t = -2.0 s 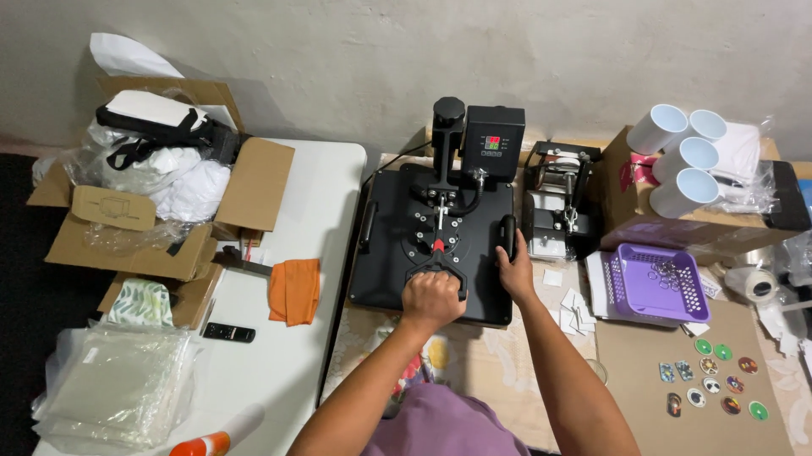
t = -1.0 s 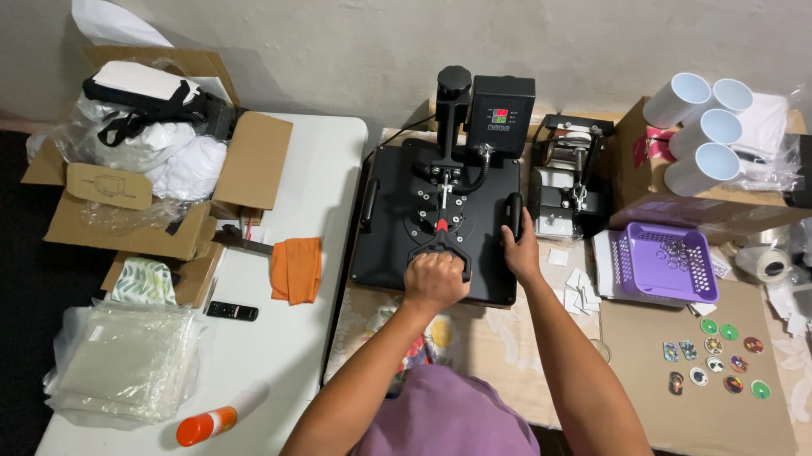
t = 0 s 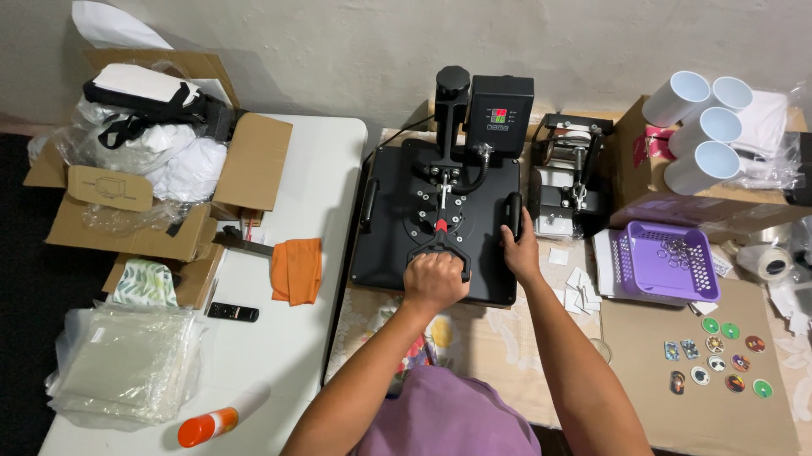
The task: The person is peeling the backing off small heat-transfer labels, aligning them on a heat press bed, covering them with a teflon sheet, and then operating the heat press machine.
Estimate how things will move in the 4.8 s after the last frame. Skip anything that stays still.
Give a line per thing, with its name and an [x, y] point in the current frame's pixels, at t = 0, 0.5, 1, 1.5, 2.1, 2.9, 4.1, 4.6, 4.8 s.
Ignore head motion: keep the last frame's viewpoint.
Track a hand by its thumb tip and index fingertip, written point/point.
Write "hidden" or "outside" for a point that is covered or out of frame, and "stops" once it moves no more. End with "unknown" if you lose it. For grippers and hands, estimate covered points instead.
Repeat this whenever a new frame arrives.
left hand: [460, 267]/[452, 275] [461, 267]/[453, 276] [460, 267]/[453, 275] [465, 273]/[451, 277] [463, 276]/[450, 278] [458, 274]/[451, 280] [463, 268]/[455, 280] [499, 273]/[456, 275] [477, 268]/[458, 275]
right hand: [505, 225]/[525, 206] [503, 226]/[524, 206] [503, 226]/[524, 206] [504, 225]/[524, 206] [504, 225]/[524, 205] [505, 225]/[525, 206] [506, 227]/[525, 207] [509, 207]/[527, 192] [509, 207]/[525, 191]

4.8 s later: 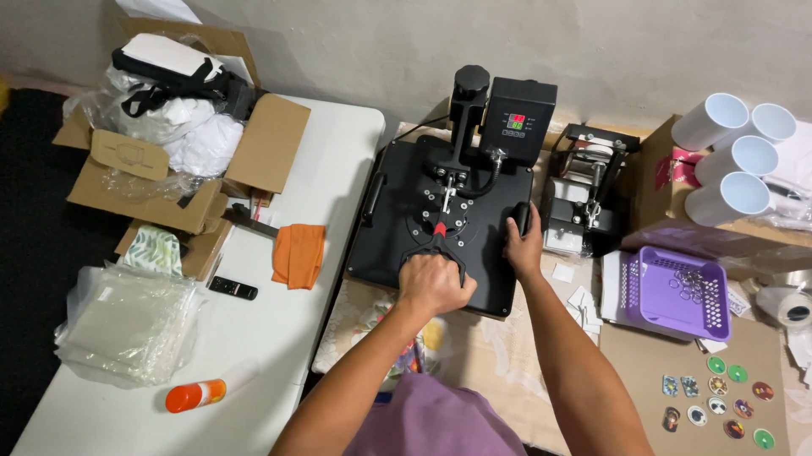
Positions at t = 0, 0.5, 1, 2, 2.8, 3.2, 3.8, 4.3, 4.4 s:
left hand: [463, 277]/[445, 282] [459, 284]/[448, 284] [453, 282]/[447, 286] [450, 280]/[443, 290] [447, 278]/[442, 288] [454, 281]/[443, 287] [461, 280]/[442, 287] stops

